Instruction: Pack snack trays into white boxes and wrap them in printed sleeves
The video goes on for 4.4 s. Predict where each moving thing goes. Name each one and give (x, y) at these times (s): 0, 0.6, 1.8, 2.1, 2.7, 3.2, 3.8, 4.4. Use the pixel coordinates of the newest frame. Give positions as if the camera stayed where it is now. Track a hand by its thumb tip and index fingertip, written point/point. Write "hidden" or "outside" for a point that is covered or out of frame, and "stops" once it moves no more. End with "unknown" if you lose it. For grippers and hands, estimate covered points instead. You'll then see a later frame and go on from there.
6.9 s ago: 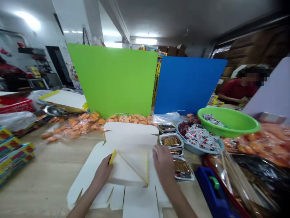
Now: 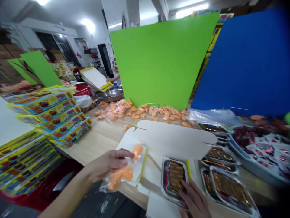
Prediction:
white cardboard box with printed yellow exterior: (166, 163) (166, 163) (169, 172) (167, 175) (157, 172) (159, 183) (162, 191) (161, 190)
foil tray of snack sachets: (175, 179) (175, 181) (174, 186) (174, 186) hidden hidden hidden hidden
clear bag of orange snacks: (125, 170) (157, 171) (150, 177) (150, 177) hidden hidden hidden hidden
left hand: (128, 161)/(133, 155) (157, 159)/(157, 149) (150, 160)/(152, 147) (148, 177)/(152, 156) (135, 185)/(147, 173) (139, 188)/(149, 178) (139, 190)/(151, 184) (141, 190)/(157, 202)
right hand: (181, 204)/(178, 191) (181, 205)/(179, 191) (194, 173)/(189, 165) (192, 180)/(189, 167) unknown

